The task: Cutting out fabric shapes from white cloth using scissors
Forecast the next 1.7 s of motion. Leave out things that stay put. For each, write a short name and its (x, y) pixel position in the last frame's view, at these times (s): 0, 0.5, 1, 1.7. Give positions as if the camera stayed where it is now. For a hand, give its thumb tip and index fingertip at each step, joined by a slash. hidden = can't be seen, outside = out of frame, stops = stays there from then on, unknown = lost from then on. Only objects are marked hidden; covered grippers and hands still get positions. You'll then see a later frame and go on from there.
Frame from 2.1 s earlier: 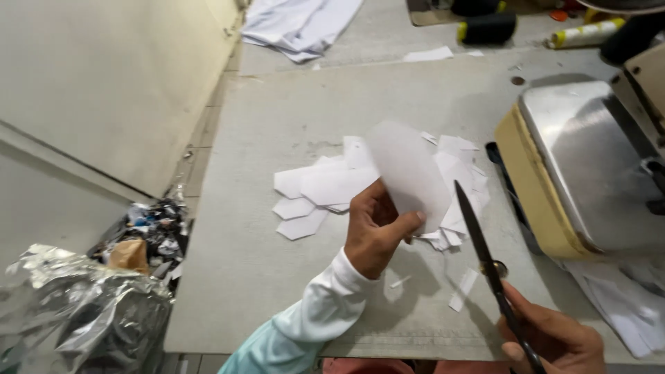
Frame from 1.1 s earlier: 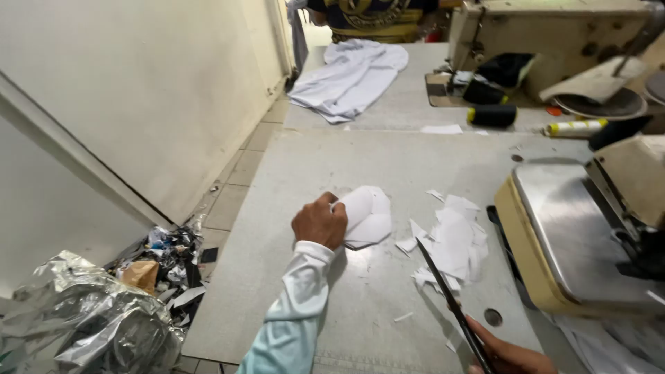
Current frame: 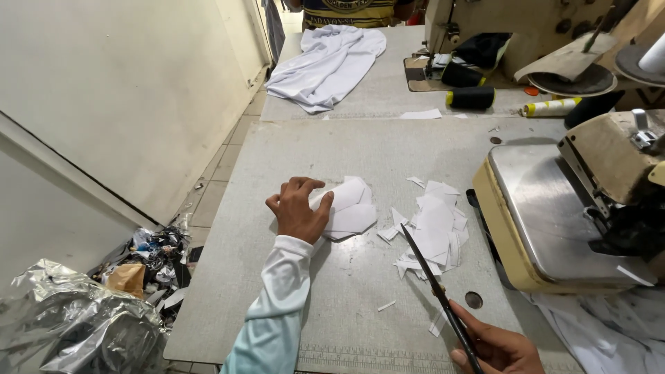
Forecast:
large black scissors: (442, 298) (443, 293) (444, 289) (443, 285)

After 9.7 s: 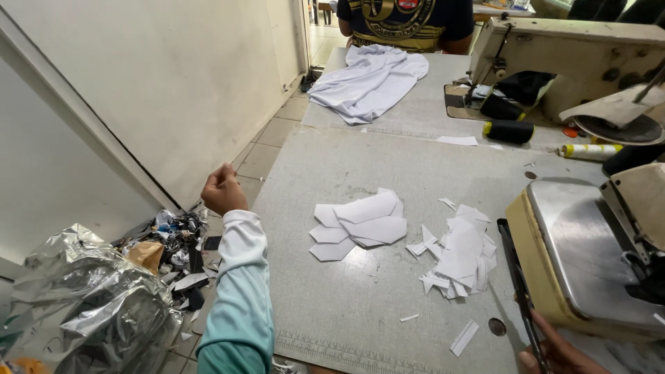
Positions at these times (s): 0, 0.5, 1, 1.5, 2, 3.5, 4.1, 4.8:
large black scissors: (524, 301) (523, 301) (524, 300) (527, 303) (528, 307) (536, 321) (530, 320) (534, 327)
white fabric piece with angled corners: (461, 248) (461, 248) (461, 248) (461, 248) (461, 248) (440, 213) (456, 208) (462, 211)
left hand: (228, 168)/(227, 166) (228, 178)/(230, 173) (222, 162)/(240, 171) (225, 168)/(231, 167) (230, 163)/(238, 166) (444, 186)/(447, 191) (450, 190)/(454, 195) (464, 203)/(473, 201)
right hand: (523, 359)/(529, 307) (520, 359)/(526, 308) (521, 355)/(532, 311) (521, 355)/(540, 310) (521, 353)/(542, 309) (525, 358)/(548, 314) (520, 359)/(543, 313) (525, 372)/(543, 320)

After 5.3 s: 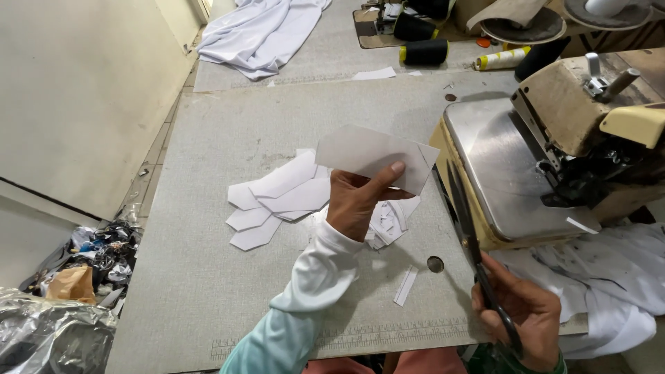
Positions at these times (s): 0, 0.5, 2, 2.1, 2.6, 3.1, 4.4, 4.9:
white fabric piece with angled corners: (376, 159) (384, 164) (402, 177) stops
left hand: (402, 168)/(400, 158) (412, 175)/(405, 168) (429, 194)/(423, 185) (430, 194)/(423, 184) (431, 193)/(421, 182) (432, 195)/(422, 179) stops

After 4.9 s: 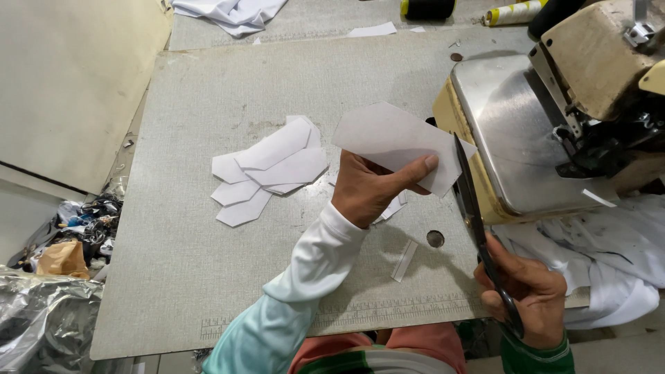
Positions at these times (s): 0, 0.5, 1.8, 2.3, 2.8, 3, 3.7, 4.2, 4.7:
large black scissors: (479, 236) (484, 232) (465, 217) (467, 222) stops
white fabric piece with angled corners: (399, 146) (393, 141) (255, 98) (280, 145) stops
rectangular white fabric piece: hidden hidden (390, 138) (390, 138) (390, 138) (390, 138) (393, 138) (378, 112) (395, 107)
left hand: (434, 162)/(423, 144) (426, 160)/(422, 146) (288, 105)/(254, 123) (260, 104)/(249, 98) (399, 137)/(359, 138) (413, 148)/(374, 129) (399, 156)/(383, 129) (360, 93)/(366, 87) (403, 104)/(385, 76)
right hand: (481, 295)/(494, 236) (482, 292)/(499, 236) (469, 269)/(482, 220) stops

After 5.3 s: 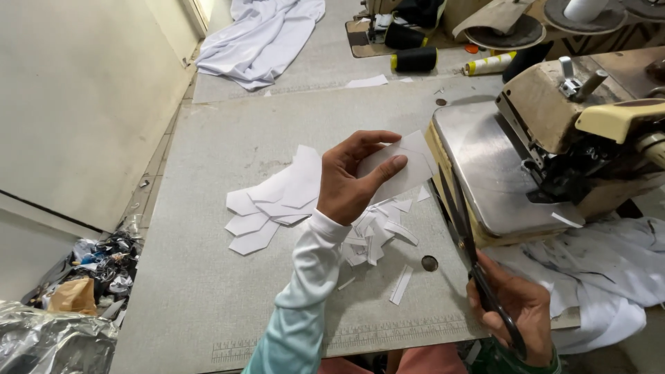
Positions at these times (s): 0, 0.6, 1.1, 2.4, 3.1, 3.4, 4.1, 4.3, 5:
large black scissors: (472, 258) (465, 261) (464, 262) (463, 259) (465, 259) (466, 257) (475, 251) (478, 247) (488, 248)
rectangular white fabric piece: (395, 167) (388, 174) (386, 174) (389, 174) (393, 179) (394, 178) (404, 195) (399, 170) (478, 265)
left hand: (406, 160)/(398, 141) (403, 169)/(398, 146) (402, 168)/(397, 146) (402, 169)/(396, 147) (408, 173)/(403, 151) (410, 174)/(405, 152) (424, 188)/(427, 168) (400, 164)/(394, 123) (467, 258)/(478, 243)
right hand: (486, 313)/(482, 252) (472, 321)/(478, 263) (473, 320)/(478, 262) (469, 317)/(479, 263) (472, 314)/(480, 261) (472, 316)/(480, 260) (478, 308)/(491, 256) (479, 304)/(493, 250) (476, 296)/(495, 247)

